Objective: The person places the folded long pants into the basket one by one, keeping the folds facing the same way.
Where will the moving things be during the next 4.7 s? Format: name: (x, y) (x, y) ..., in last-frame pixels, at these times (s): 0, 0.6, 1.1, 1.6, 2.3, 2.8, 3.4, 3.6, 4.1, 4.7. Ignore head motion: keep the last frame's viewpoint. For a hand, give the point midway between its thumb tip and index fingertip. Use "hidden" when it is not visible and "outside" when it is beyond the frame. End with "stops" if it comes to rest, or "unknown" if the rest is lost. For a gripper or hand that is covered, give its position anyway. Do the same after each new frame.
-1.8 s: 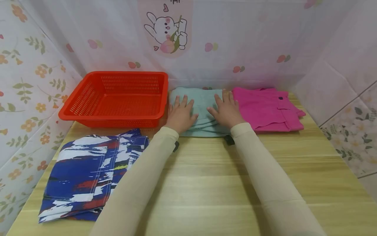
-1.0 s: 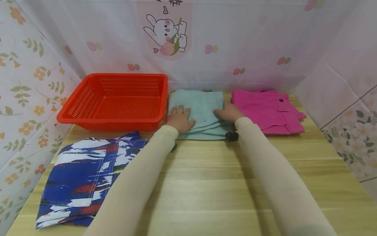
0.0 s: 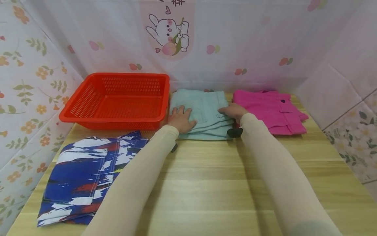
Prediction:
folded mint green pants: (200, 114) (202, 115) (203, 116) (204, 117) (205, 118) (205, 118) (206, 120) (207, 120) (207, 118) (209, 113)
left hand: (195, 114) (181, 108) (180, 108) (182, 107) (185, 108) (185, 110) (185, 110) (185, 109) (185, 106) (186, 99)
right hand: (223, 109) (223, 110) (224, 110) (226, 111) (225, 113) (227, 113) (228, 112) (227, 112) (227, 107) (233, 103)

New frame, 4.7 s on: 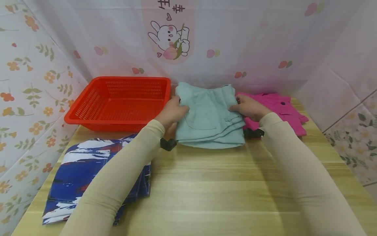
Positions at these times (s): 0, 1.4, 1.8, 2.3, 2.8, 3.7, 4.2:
folded mint green pants: (208, 115) (199, 106) (195, 103) (191, 99) (187, 96) (174, 92) (166, 89)
left hand: (186, 102) (171, 98) (168, 96) (163, 93) (158, 90) (144, 84) (137, 81)
right hand: (232, 106) (229, 96) (226, 92) (223, 87) (219, 85) (207, 80) (200, 78)

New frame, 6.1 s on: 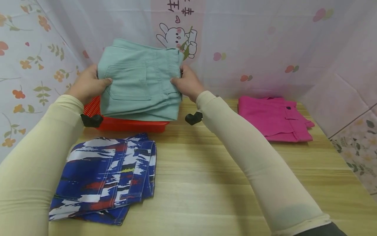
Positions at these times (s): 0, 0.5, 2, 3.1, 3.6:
folded mint green pants: (141, 81) (134, 82) (135, 99) (134, 106) (136, 106)
left hand: (109, 72) (101, 76) (111, 87) (113, 103) (116, 115)
right hand: (175, 74) (168, 76) (162, 92) (160, 97) (160, 99)

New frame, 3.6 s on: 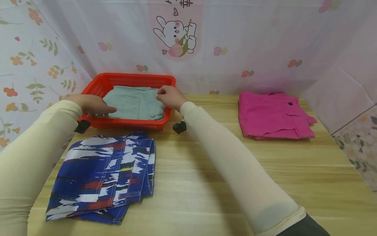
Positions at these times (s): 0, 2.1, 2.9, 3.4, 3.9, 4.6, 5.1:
right hand: (158, 96) (170, 95) (171, 101) (170, 100) (170, 101) (209, 98) (257, 100)

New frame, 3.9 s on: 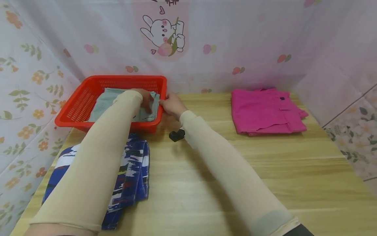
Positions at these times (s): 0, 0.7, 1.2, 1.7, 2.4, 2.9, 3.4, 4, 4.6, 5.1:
folded bright pink pants: (267, 112) (267, 112) (267, 112) (267, 112) (265, 112) (263, 113) (260, 116) (258, 120) stops
left hand: (153, 108) (186, 83) (213, 109) (224, 118) (233, 113) (237, 110) (240, 112) (235, 120) stops
right hand: (161, 101) (201, 97) (249, 97) (291, 102) (290, 108) (287, 115) (283, 119) (282, 123) (284, 116) (279, 118)

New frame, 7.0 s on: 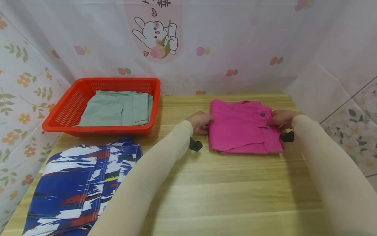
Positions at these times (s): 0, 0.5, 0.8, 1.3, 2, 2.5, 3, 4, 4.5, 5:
folded bright pink pants: (244, 127) (245, 127) (245, 127) (243, 122) (234, 112) (223, 112) (214, 112) (203, 112) (197, 112) (188, 108)
left hand: (216, 120) (220, 123) (221, 121) (218, 116) (205, 107) (195, 105) (186, 106) (171, 107) (164, 105) (153, 103)
right hand: (268, 121) (267, 122) (268, 118) (268, 111) (261, 104) (253, 104) (247, 103) (238, 102) (233, 102) (225, 98)

